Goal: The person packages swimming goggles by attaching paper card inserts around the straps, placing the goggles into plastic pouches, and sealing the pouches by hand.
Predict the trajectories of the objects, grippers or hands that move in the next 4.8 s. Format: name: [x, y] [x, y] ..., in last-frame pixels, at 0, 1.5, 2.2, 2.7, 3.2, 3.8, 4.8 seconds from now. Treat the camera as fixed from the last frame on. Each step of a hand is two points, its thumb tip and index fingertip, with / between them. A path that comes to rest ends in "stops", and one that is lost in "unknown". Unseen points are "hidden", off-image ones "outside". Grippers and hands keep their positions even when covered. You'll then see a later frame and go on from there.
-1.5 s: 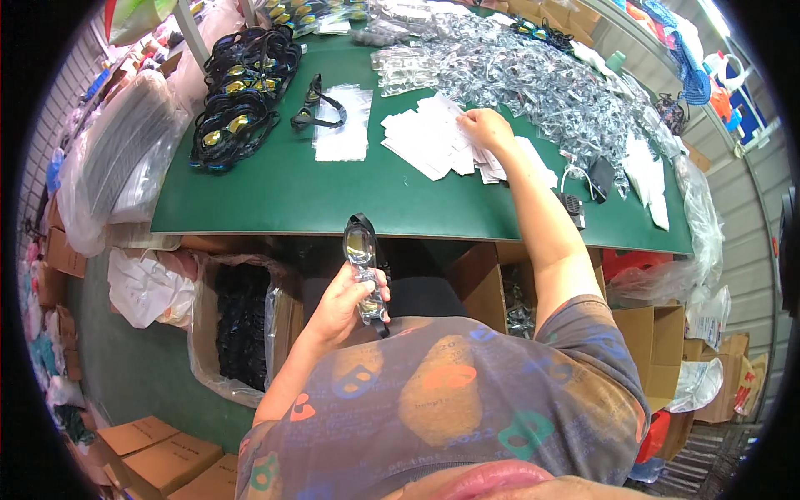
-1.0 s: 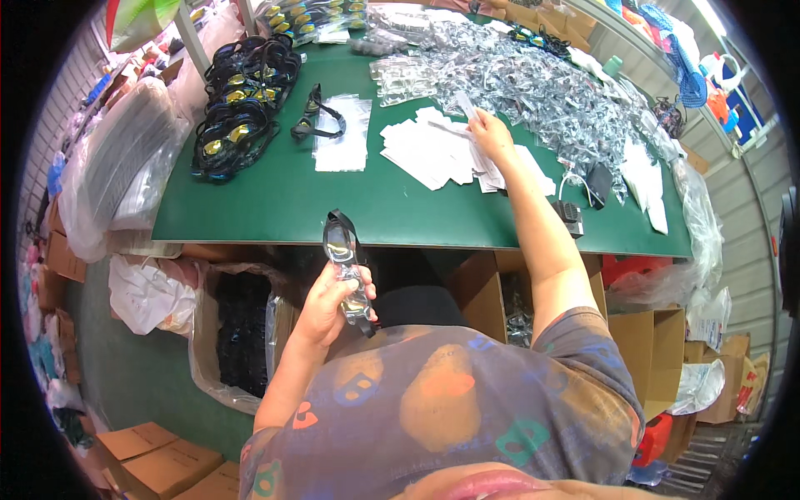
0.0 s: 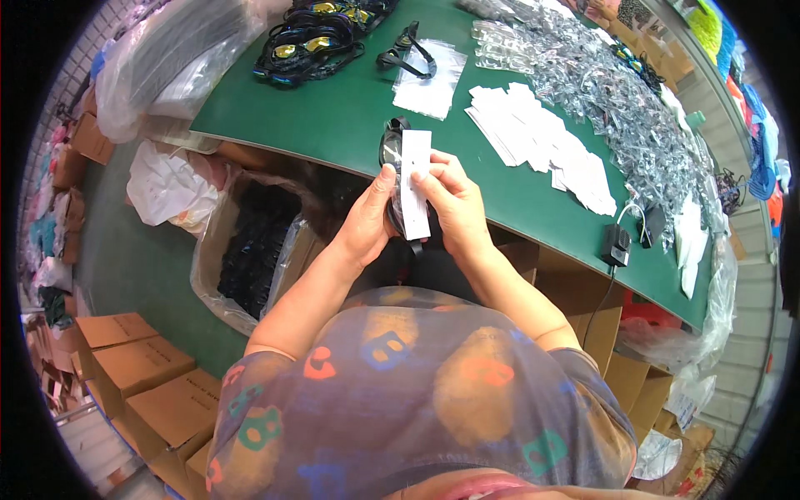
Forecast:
black swimming goggles with mirrored lenses: [394, 179] [412, 186] [394, 223] [367, 274] [376, 262] [533, 160] [538, 168]
white paper card insert: [415, 184] [415, 205] [388, 236] [363, 279] [374, 267] hidden hidden
left hand: [384, 170]/[416, 170] [417, 216]/[429, 196] [394, 247]/[397, 239] [377, 260]/[401, 254] [385, 256]/[406, 250] [259, 198]/[431, 186] [417, 292]/[512, 321]
right hand: [417, 177]/[409, 178] [416, 128]/[423, 100] [408, 170]/[402, 163] [409, 243]/[385, 229] [428, 244]/[390, 218] [504, 176]/[511, 173] [508, 174]/[512, 175]

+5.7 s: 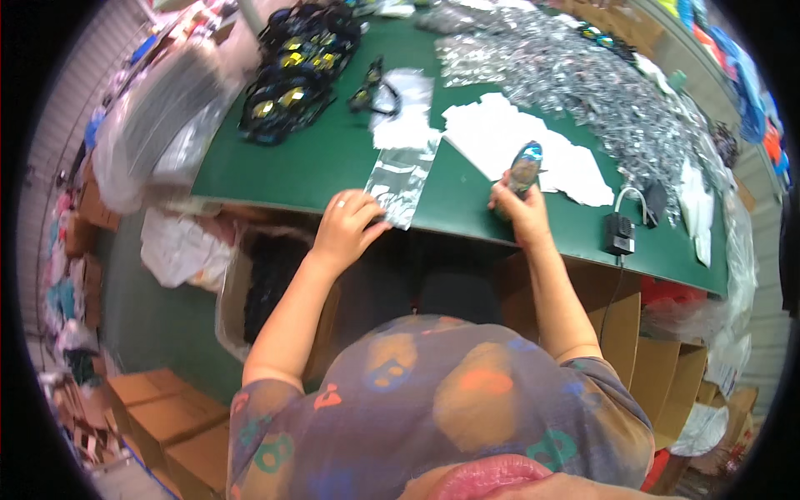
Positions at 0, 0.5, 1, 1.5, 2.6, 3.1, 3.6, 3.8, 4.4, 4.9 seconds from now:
black swimming goggles with mirrored lenses: [520, 176] [382, 151] [399, 45] [232, 283] [469, 200] [503, 187] [520, 186] [520, 190] [515, 199] [468, 225]
clear plastic zip pouch: [402, 179] [398, 187] [393, 176] hidden [395, 167] [395, 168] [393, 169] [394, 170] [374, 265] [357, 299]
left hand: [385, 228]/[380, 213] [387, 221]/[378, 213] [394, 225]/[379, 210] [390, 209]/[382, 195] [398, 223]/[384, 204] [395, 221]/[379, 191] [396, 227]/[382, 196] [390, 225]/[383, 205] [343, 286]/[343, 281] [334, 289]/[335, 296]
right hand: [494, 189]/[497, 181] [351, 138]/[356, 140] [384, 20]/[387, 27] [251, 288]/[253, 275] [451, 232]/[451, 218] [484, 205]/[487, 199] [499, 197]/[500, 189] [500, 200]/[501, 191] [493, 217]/[493, 205] [448, 253]/[450, 241]

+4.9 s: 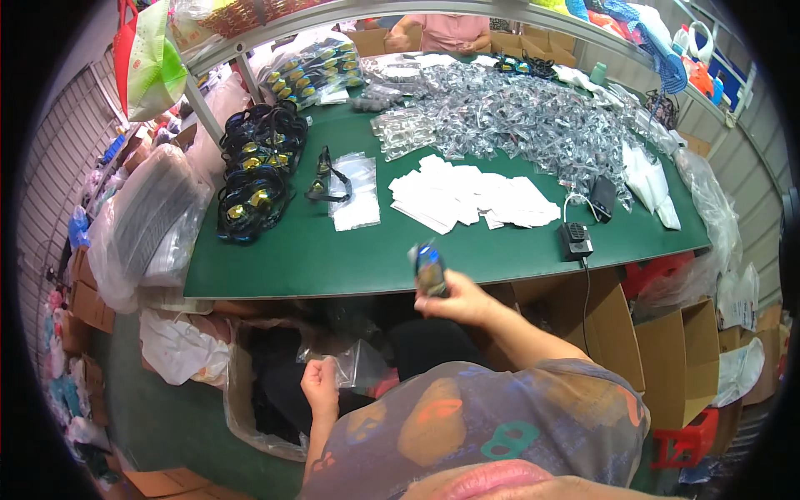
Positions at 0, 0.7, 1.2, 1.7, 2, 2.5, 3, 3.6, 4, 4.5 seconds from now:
black swimming goggles with mirrored lenses: [430, 276] [361, 326] [363, 331] [362, 344] [363, 352] [374, 329] [375, 361] [372, 357] [370, 349] [367, 349]
clear plastic zip pouch: [351, 366] [346, 345] [350, 349] [355, 360] [353, 366] [361, 343] [359, 347] [345, 336] [351, 334] [356, 339]
left hand: [329, 361]/[331, 367] [355, 358]/[351, 357] [364, 363]/[359, 363] [359, 359]/[363, 359] [353, 362]/[352, 363] [348, 349]/[348, 344] [351, 354]/[348, 350] [355, 362]/[354, 360] [356, 354]/[354, 354] [369, 355]/[358, 348]
right hand: [418, 305]/[418, 294] [360, 355]/[358, 342] [365, 358]/[361, 344] [370, 363]/[366, 348] [373, 366]/[371, 352] [380, 349]/[380, 334] [389, 374]/[393, 351] [367, 342]/[365, 367] [375, 360]/[383, 342] [380, 359]/[386, 342]

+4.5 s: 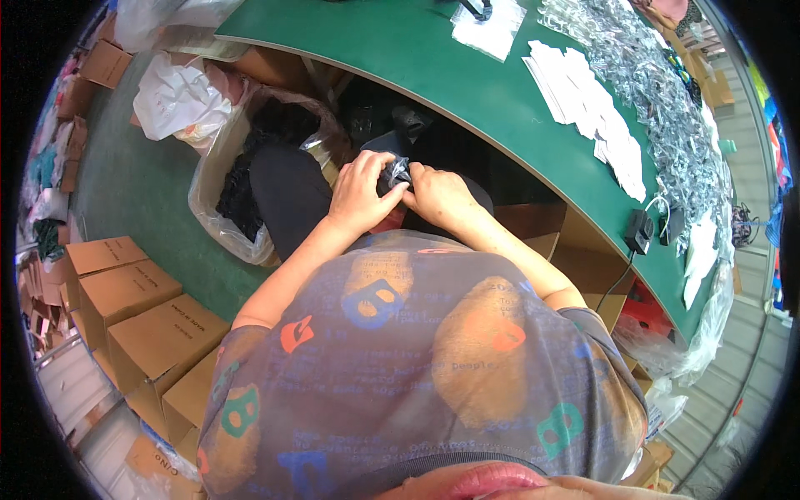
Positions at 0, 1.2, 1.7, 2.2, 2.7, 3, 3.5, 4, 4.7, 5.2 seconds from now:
black swimming goggles with mirrored lenses: [398, 174] [388, 179] [396, 171] [391, 180] [392, 174] [396, 179] [400, 169] [412, 219] [432, 211] [424, 226]
clear plastic zip pouch: [392, 156] [380, 165] [389, 161] [381, 166] [383, 162] [390, 173] [397, 167] [412, 221] [431, 214] [423, 229]
left hand: [399, 181]/[392, 166] [378, 160]/[389, 169] [380, 179]/[377, 168] [385, 180]/[384, 178] [387, 180]/[387, 178] [402, 194]/[402, 190] [411, 197]/[401, 186] [402, 233]/[391, 224] [430, 237]/[440, 219] [420, 201]/[424, 191]
right hand: [402, 192]/[419, 178] [402, 205]/[399, 180] [404, 192]/[399, 171] [400, 192]/[398, 173] [400, 185]/[403, 171] [407, 181]/[411, 176] [411, 181]/[416, 185] [433, 210]/[432, 203] [440, 169]/[415, 193] [426, 182]/[414, 217]

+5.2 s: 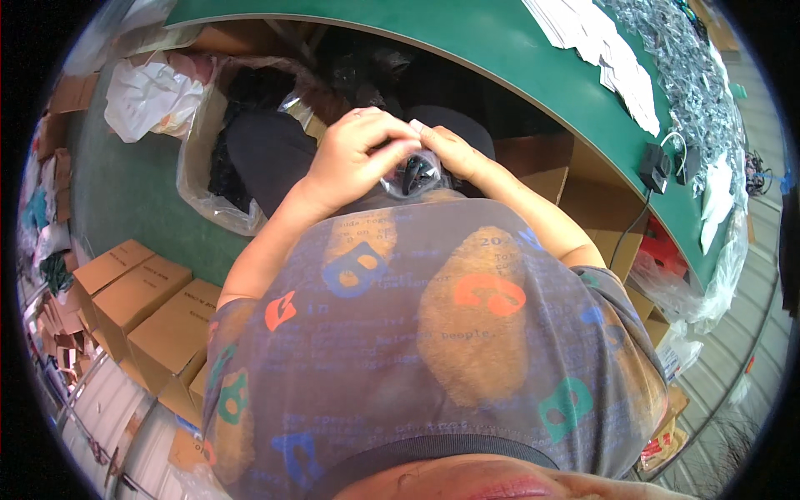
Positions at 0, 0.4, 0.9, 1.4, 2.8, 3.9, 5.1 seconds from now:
black swimming goggles with mirrored lenses: [415, 171] [433, 169] [437, 164] [452, 156] [448, 154] [449, 162] [461, 167]
clear plastic zip pouch: [415, 175] [433, 169] [437, 157] [450, 149] [449, 146] [450, 156] [461, 167]
left hand: [405, 145]/[407, 134] [416, 190]/[424, 176] [429, 149]/[431, 147] [437, 155]/[429, 140] [447, 154]/[431, 76] [454, 159]/[446, 80] [442, 173]/[435, 166]
right hand: [413, 124]/[407, 162] [418, 117]/[405, 155] [462, 134]/[450, 134] [475, 125]/[469, 130] [461, 133]/[462, 131] [454, 137]/[456, 133] [494, 187]/[491, 176]

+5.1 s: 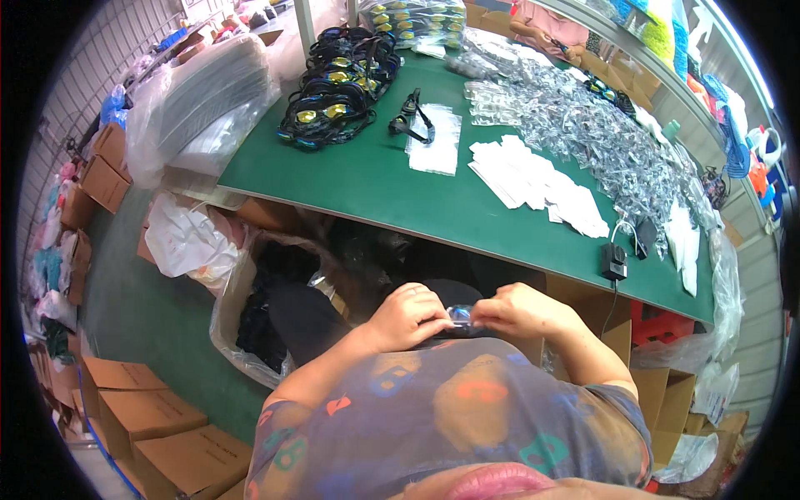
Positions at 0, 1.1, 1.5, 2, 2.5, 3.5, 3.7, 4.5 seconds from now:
black swimming goggles with mirrored lenses: [408, 119] [408, 107] [354, 196] [372, 287] [369, 295] [411, 263] [417, 253] [383, 292]
clear molded plastic goggle holder: hidden hidden hidden hidden [488, 105] [479, 111] [437, 285] [367, 284]
left hand: [447, 325]/[441, 321] [373, 276]/[373, 275] [368, 232]/[357, 208] [360, 279]/[371, 275] [361, 293]/[369, 287] [399, 251]/[411, 249] [402, 241]/[415, 240] [358, 302]/[355, 282]
right hand: [484, 326]/[481, 319] [404, 108]/[408, 105] [344, 153]/[334, 142] [375, 257]/[364, 236] [498, 114]/[492, 109] [489, 116]/[492, 118] [439, 252]/[427, 232] [407, 314]/[402, 309]

